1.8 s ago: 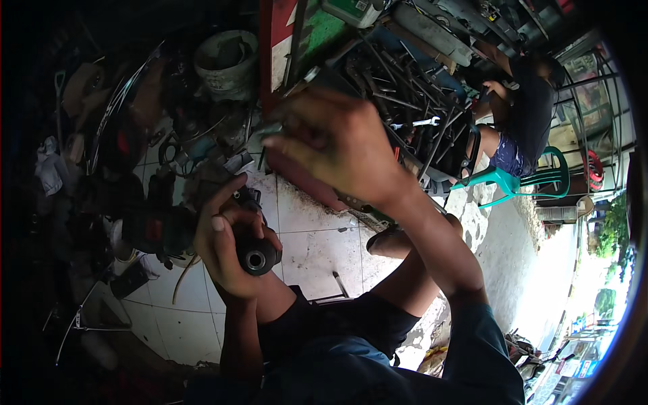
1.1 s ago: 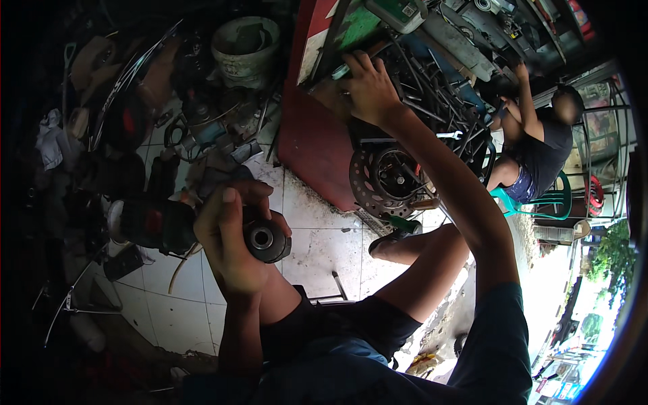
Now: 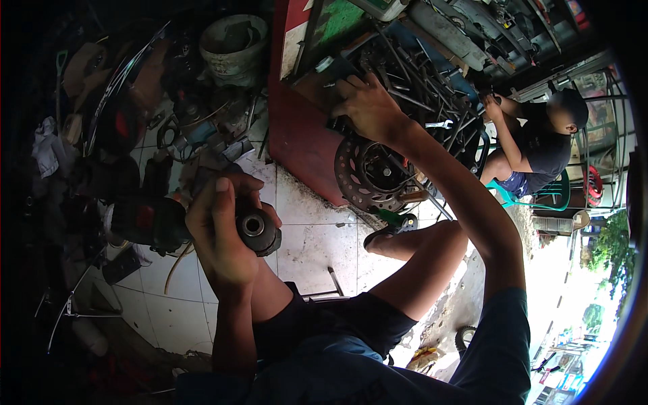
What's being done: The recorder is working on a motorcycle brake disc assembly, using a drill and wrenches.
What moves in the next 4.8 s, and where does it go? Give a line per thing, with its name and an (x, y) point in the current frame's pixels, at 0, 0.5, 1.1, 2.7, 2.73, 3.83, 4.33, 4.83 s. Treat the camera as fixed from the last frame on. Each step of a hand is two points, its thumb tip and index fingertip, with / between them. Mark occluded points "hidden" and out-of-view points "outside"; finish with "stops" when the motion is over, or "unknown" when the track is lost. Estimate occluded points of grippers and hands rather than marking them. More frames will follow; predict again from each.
green cordless impact drill: (247, 227) (246, 225) (244, 220) (274, 217) (274, 216) (200, 226) stops
steel screwdriver bit: hidden hidden hidden (360, 126) (358, 132) (293, 204) (294, 211) (292, 215)
left hand: (221, 180)/(257, 189) (217, 178)/(253, 188) (218, 183)/(253, 186) (241, 175)/(279, 186) (244, 175)/(280, 186) stops
right hand: (351, 114)/(338, 115) (344, 117)/(340, 115) (352, 115)/(338, 112) (370, 124)/(345, 128) (366, 132)/(341, 135) (294, 218)/(286, 196) (297, 220)/(289, 201) (303, 219)/(289, 205)

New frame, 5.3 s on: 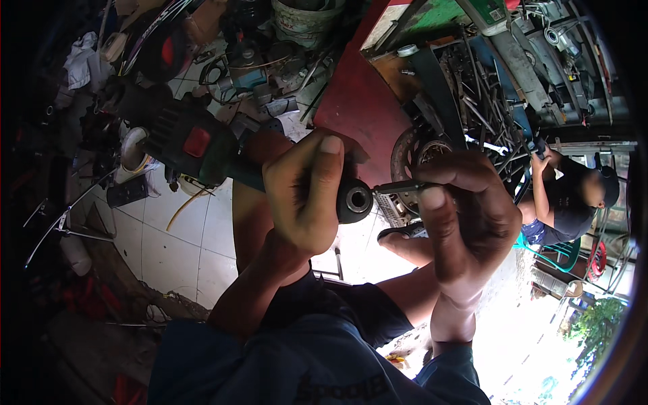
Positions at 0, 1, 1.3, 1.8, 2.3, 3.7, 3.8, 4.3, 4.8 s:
green cordless impact drill: (251, 174) (249, 171) (250, 171) (251, 172) (262, 161) (331, 192) (330, 194) stops
steel screwdriver bit: (399, 187) (391, 184) (394, 185) (393, 185) (489, 135) (441, 173) (439, 179) (430, 180) hidden
left hand: (332, 138)/(357, 160) (327, 148)/(356, 169) (328, 148)/(357, 169) (327, 147)/(359, 168) (312, 147)/(343, 168) (317, 146)/(341, 169) (315, 146)/(339, 168) (311, 147)/(334, 168) (306, 150)/(336, 166)
right hand: (412, 194)/(417, 174) (418, 169)/(394, 159) (417, 173)/(396, 158) (417, 174)/(395, 158) (507, 132)/(492, 123) (453, 177)/(428, 136) (452, 184)/(427, 137) (439, 196)/(424, 145) (420, 130)/(416, 116)

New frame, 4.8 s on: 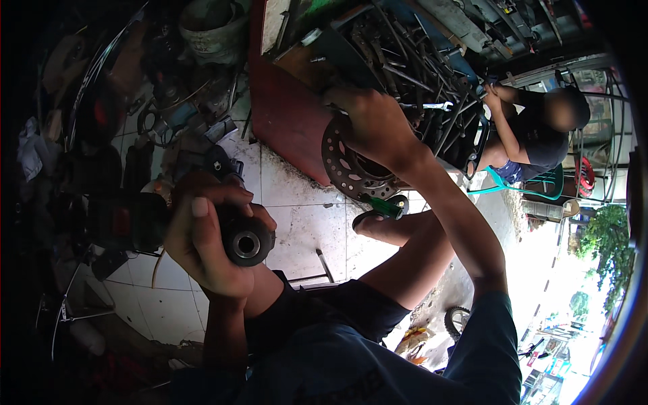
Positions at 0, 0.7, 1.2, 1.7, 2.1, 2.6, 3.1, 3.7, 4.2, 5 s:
green cordless impact drill: (235, 233) (173, 237) (223, 210) (222, 215) (148, 235) (246, 402) (456, 339) (528, 134) (451, 36) (424, 32)
left hand: (195, 205)/(243, 201) (264, 214)/(252, 199) (260, 192)/(240, 188) (215, 174)/(207, 173) (73, 219)/(92, 199) unknown
right hand: (343, 117)/(333, 104) (348, 84)/(358, 89) (344, 77)/(351, 79) (341, 127)/(350, 117) (293, 295)/(284, 288) (301, 293)/(252, 313) (467, 285)/(436, 281) (547, 114)/(534, 110) (462, 27)/(450, 29) (436, 17)/(447, 19)

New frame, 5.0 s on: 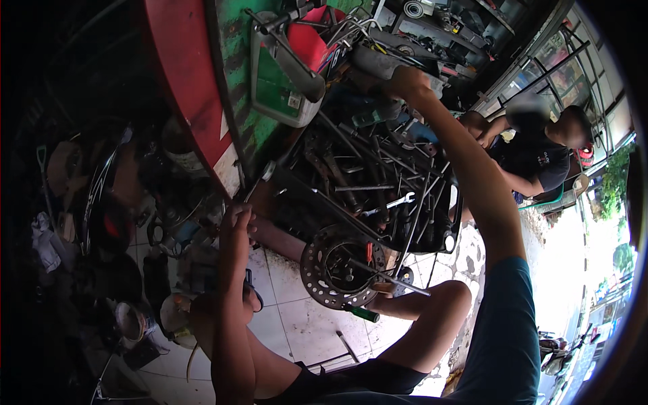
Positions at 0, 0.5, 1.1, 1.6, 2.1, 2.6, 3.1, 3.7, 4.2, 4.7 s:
small dark bit case: (294, 215) (300, 223) (296, 217) (323, 262) (344, 274) (364, 301) stops
left hand: (246, 209)/(249, 207) (278, 210)/(266, 203) (275, 207)/(278, 203) (286, 249)/(322, 235) (306, 254)/(339, 247) (346, 269)/(367, 259) (343, 273)/(364, 264) (342, 274)/(366, 265) (350, 271)/(368, 263) (347, 272)/(366, 262)
right hand: (383, 90)/(395, 86) (311, 237)/(320, 224) (313, 207)/(322, 208) (364, 253)/(366, 242) (385, 273)/(389, 252) (364, 273)/(360, 259) (368, 278)/(367, 262) stops

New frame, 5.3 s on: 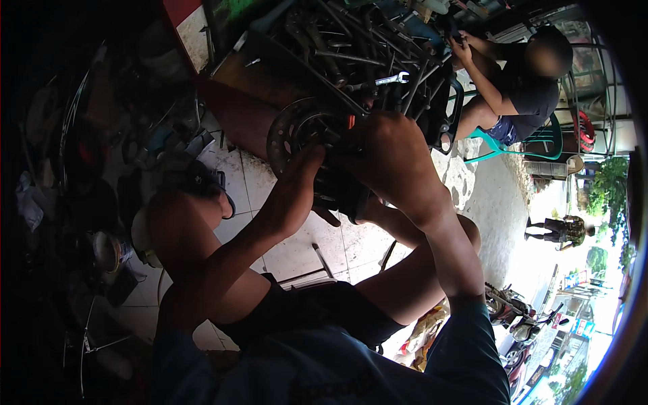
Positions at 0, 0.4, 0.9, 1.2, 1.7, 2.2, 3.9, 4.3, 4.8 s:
small dark bit case: (340, 184) (337, 173) (341, 172) (332, 158) (324, 151) (315, 144) (293, 29) (283, 27) (283, 27)
long bent metal socket wrench: hidden hidden hidden hidden (332, 88) (332, 88) (332, 88) (325, 84) (339, 61)
left hand: (319, 144)/(338, 147) (322, 129)/(341, 130) (334, 140)/(336, 126) (321, 129)/(330, 116) (309, 128)/(320, 116) (295, 131)/(323, 125) (283, 24)/(273, 13) (257, 28)/(256, 19) (255, 23)/(258, 16)
right hand: (345, 153)/(346, 143) (356, 141)/(352, 130) (367, 140)/(356, 121) (359, 136)/(361, 109) (321, 169)/(339, 116) (319, 155)/(321, 125) (408, 52)/(407, 50) (368, 86)/(368, 86) (363, 87)/(364, 87)

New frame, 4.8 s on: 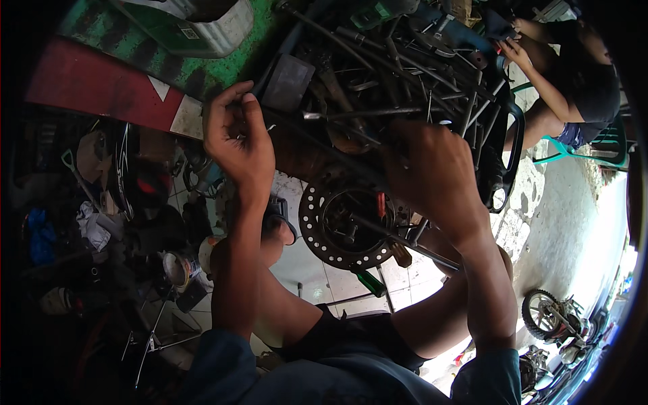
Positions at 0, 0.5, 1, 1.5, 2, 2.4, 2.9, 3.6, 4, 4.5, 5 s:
long bent metal socket wrench: (362, 113) (389, 124) (391, 152) (393, 189) (393, 236) (450, 114) (385, 129) (368, 88) stops
silver combination wrench: (424, 133) (424, 133) (424, 133) (424, 133) (424, 133) (424, 133) (428, 129) (435, 125) (455, 128) (402, 155) (373, 143)
left hand: (249, 97)/(249, 88) (269, 103)/(266, 91) (246, 99)/(235, 84) (241, 98)/(231, 86) (241, 98)/(232, 84) (263, 100)/(258, 89) (281, 99)/(279, 87) (249, 105)/(248, 94) (268, 110)/(270, 96) (348, 162)/(355, 149) (320, 160)/(317, 125)
right hand: (393, 150)/(396, 146) (435, 129)/(437, 139) (371, 265)/(382, 242) (336, 313)/(350, 283) (401, 248)/(417, 214) (510, 132)/(502, 120) (442, 133)/(431, 113) (445, 127)/(441, 102) (509, 120)/(507, 106) (472, 139)/(471, 115) (447, 139)/(447, 106)

